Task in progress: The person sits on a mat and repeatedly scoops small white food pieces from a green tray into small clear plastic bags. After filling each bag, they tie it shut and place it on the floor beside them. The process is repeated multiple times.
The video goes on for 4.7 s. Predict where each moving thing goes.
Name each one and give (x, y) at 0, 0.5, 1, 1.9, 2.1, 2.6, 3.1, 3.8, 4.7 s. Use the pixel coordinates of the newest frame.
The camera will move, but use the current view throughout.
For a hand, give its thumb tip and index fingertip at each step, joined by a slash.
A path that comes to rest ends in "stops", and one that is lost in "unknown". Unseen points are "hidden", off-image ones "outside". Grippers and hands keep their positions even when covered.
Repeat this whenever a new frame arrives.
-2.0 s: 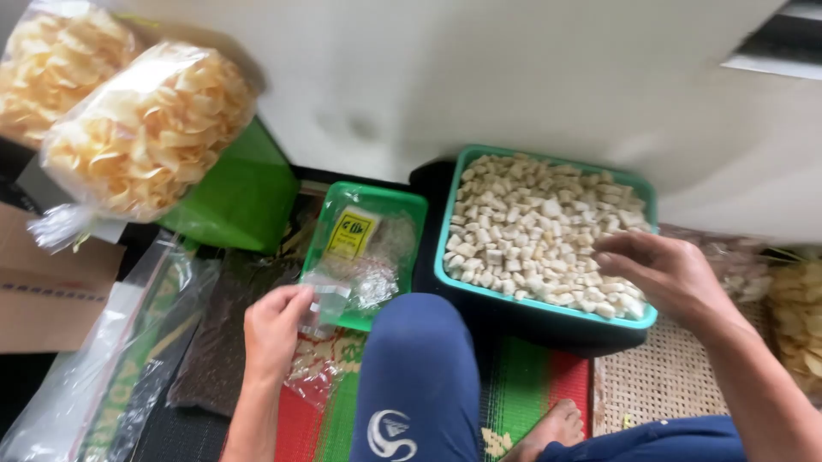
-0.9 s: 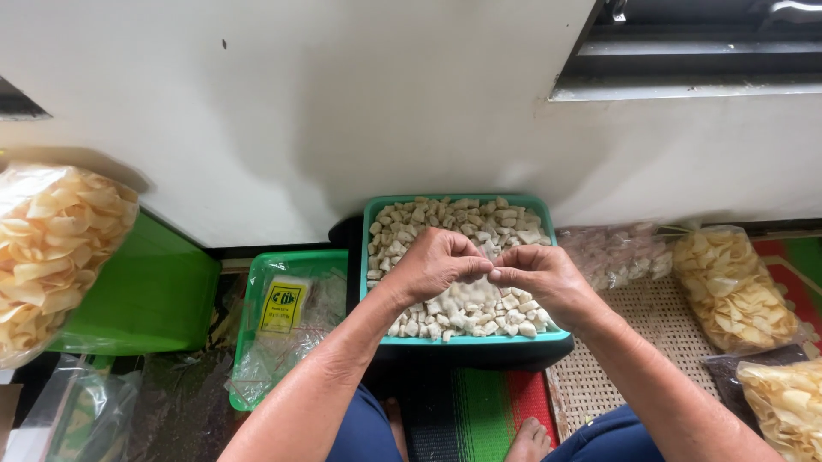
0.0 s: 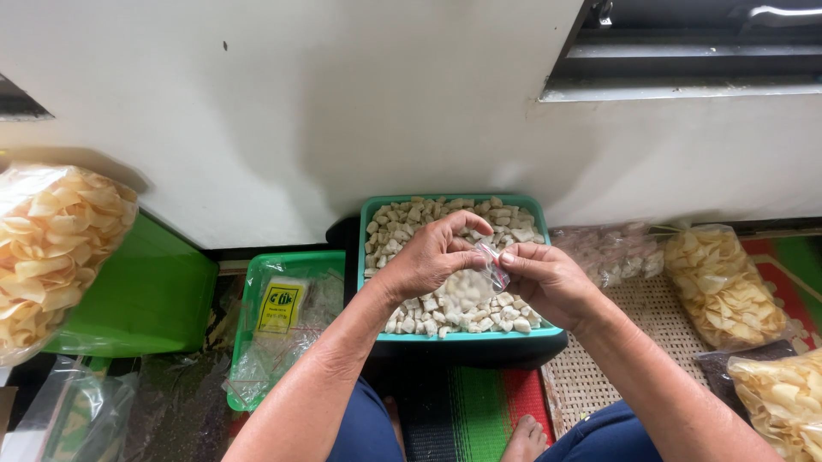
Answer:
small clear zip bag: (475, 280) (490, 255) (489, 265) (473, 284) (472, 272) (464, 283) (453, 277) (450, 271) (454, 265)
left hand: (487, 262)/(492, 230) (507, 251)/(483, 258) (476, 260)/(486, 249) (460, 271)/(461, 285) (459, 277)/(458, 288) (451, 267)/(458, 279) (429, 259)/(431, 278) (422, 252)/(423, 273) (432, 256)/(441, 268)
right hand: (502, 257)/(499, 264) (484, 260)/(485, 252) (499, 260)/(496, 250) (485, 278)/(480, 271) (477, 266)/(474, 253) (471, 299)/(478, 299) (474, 294)/(456, 266) (471, 291)/(464, 267) (465, 252)/(462, 243)

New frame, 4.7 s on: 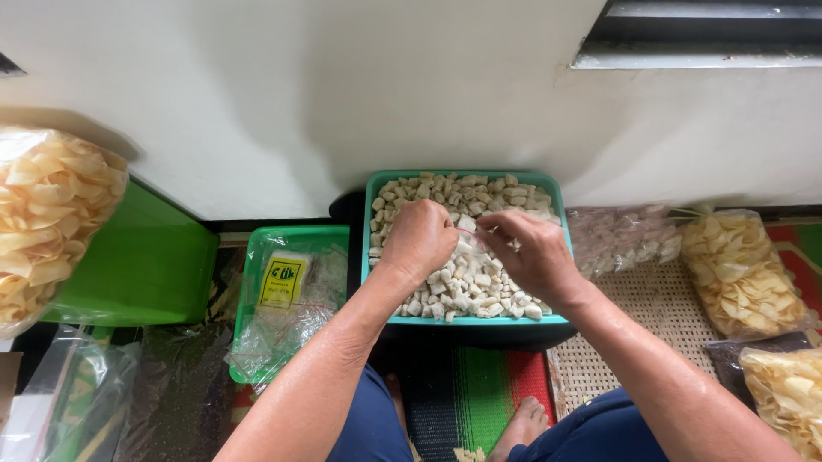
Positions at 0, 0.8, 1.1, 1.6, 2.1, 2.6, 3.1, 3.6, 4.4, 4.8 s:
small white food piece: hidden (487, 195) (469, 229) hidden hidden hidden hidden hidden hidden hidden
left hand: (443, 235)/(451, 249) (440, 232)/(447, 244) (446, 230)/(457, 244) (452, 231)/(461, 240) (441, 225)/(452, 236) (433, 221)/(445, 232) (434, 222)/(441, 241) (448, 230)/(455, 247) (455, 235)/(463, 250) (455, 237)/(465, 251)
right hand: (479, 232)/(476, 222) (486, 210)/(492, 188) (470, 241)/(479, 221) (477, 265)/(475, 254) (516, 234)/(486, 212) (483, 273)/(483, 242) (498, 240)/(495, 223) (482, 237)/(485, 215) (480, 242)/(472, 232) (483, 239)/(484, 231)

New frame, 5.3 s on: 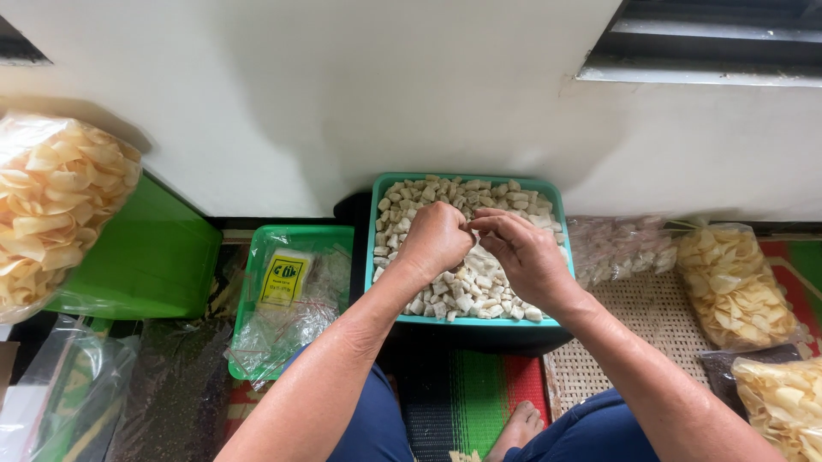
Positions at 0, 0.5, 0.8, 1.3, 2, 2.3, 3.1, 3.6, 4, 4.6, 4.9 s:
small clear zip bag: (478, 249) (470, 242) (489, 219) (497, 214) (496, 215) (498, 216) (490, 237) (489, 238) (485, 221) (641, 259) (621, 311)
left hand: (466, 238)/(470, 253) (457, 232)/(468, 240) (503, 222)/(470, 200) (498, 224)/(490, 227) (497, 250)/(498, 221) (498, 249)/(497, 227) (501, 207)/(499, 198) (502, 212)/(503, 209) (488, 198)/(492, 196) (442, 186)/(446, 165) (412, 199)/(412, 173)
right hand: (480, 236)/(473, 224) (477, 259)/(479, 243) (501, 221)/(506, 212) (515, 206)/(518, 204) (513, 209)/(510, 200) (513, 210)/(513, 205) (501, 222)/(509, 197) (502, 225)/(504, 225) (552, 212)/(551, 212) (666, 245)/(666, 243) (635, 307)/(636, 308)

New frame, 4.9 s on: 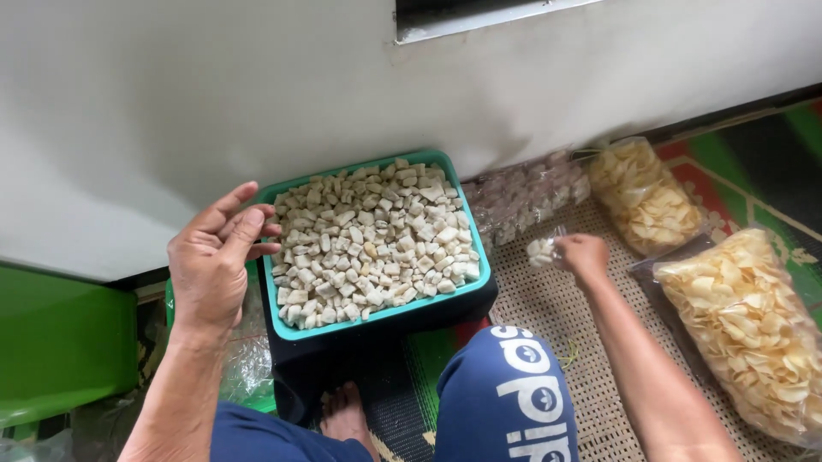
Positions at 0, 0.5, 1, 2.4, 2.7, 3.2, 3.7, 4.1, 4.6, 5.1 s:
small clear zip bag: (545, 250) (517, 245) (511, 243) (501, 241) (501, 240) (505, 244) (498, 239) stops
left hand: (256, 213)/(251, 184) (281, 225)/(268, 182) (277, 226)/(262, 182) (301, 235)/(274, 180) (308, 235)/(279, 178) (310, 235)/(282, 178) (315, 235)/(291, 182) (316, 234)/(292, 180) (321, 234)/(296, 179) (267, 217)/(263, 184)
right hand: (555, 243)/(557, 243) (522, 232)/(520, 237) (498, 254)/(517, 234) (491, 243)/(508, 229) (497, 247)/(504, 228) (512, 236)/(511, 232) (504, 231)/(511, 218) (512, 230)/(520, 222) (503, 235)/(508, 238) (517, 232)/(530, 231)

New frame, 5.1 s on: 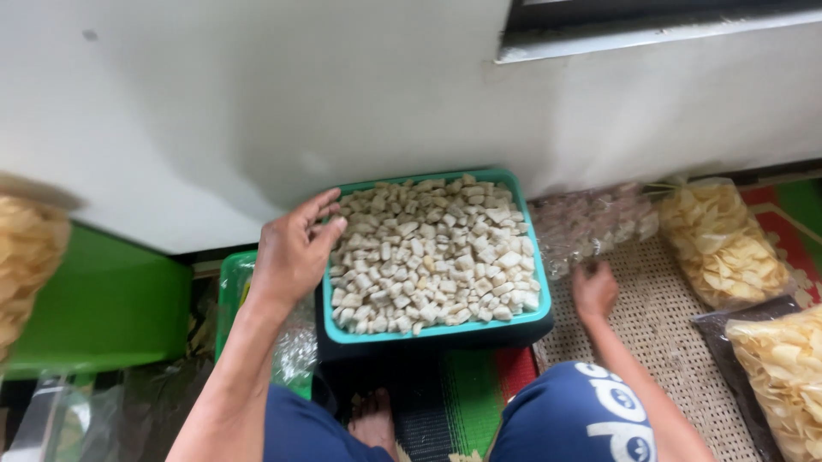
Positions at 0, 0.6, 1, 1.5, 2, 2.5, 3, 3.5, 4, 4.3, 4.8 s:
small clear zip bag: hidden hidden hidden hidden hidden hidden (259, 327) (291, 316) (372, 278) (446, 252) (444, 255)
small clear zip bag: hidden hidden hidden hidden hidden hidden hidden (274, 318) (302, 304) (298, 330) hidden
left hand: (340, 224)/(339, 190) (242, 262)/(242, 245) (291, 361)/(279, 346) (298, 348)/(279, 336) (302, 348)/(263, 324) (280, 339)/(279, 343) (245, 341)/(253, 341) (265, 331)/(272, 330) (288, 316)/(298, 319) (294, 338)/(289, 335) (378, 257)/(373, 245)
right hand: (575, 264)/(589, 265) (491, 279)/(484, 245) (503, 332)/(498, 302) (525, 328)/(519, 300) (519, 326)/(515, 293) (520, 320)/(515, 289) (512, 321)/(509, 291) (370, 326)/(367, 282) (384, 262)/(383, 252) (467, 238)/(466, 224) (467, 239)/(465, 235)

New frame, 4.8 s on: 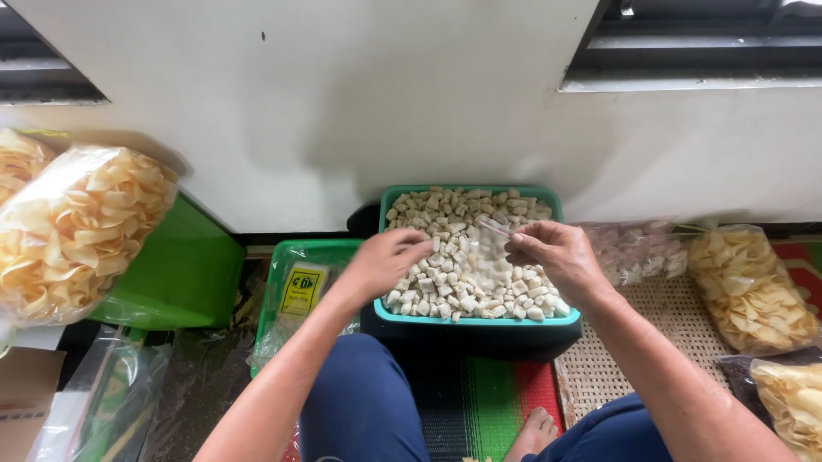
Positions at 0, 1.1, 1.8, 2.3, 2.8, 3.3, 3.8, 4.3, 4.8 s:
small clear zip bag: (489, 249) (497, 214) (497, 239) (501, 245) (500, 239) (501, 237) (505, 239) (516, 244) (487, 241)
left hand: (435, 241)/(427, 235) (474, 219)/(470, 208) (510, 240)/(505, 238) (507, 248)/(514, 213) (518, 247)/(516, 218) (498, 233)/(500, 226) (496, 242)/(502, 212) (500, 248)/(513, 227) (473, 231)/(473, 238)
right hand: (513, 236)/(509, 234) (528, 215)/(526, 213) (507, 231)/(500, 229) (519, 230)/(515, 236) (511, 239)/(510, 230) (511, 235)/(520, 236) (510, 262)/(508, 264) (500, 285)/(511, 278) (491, 262)/(488, 259)

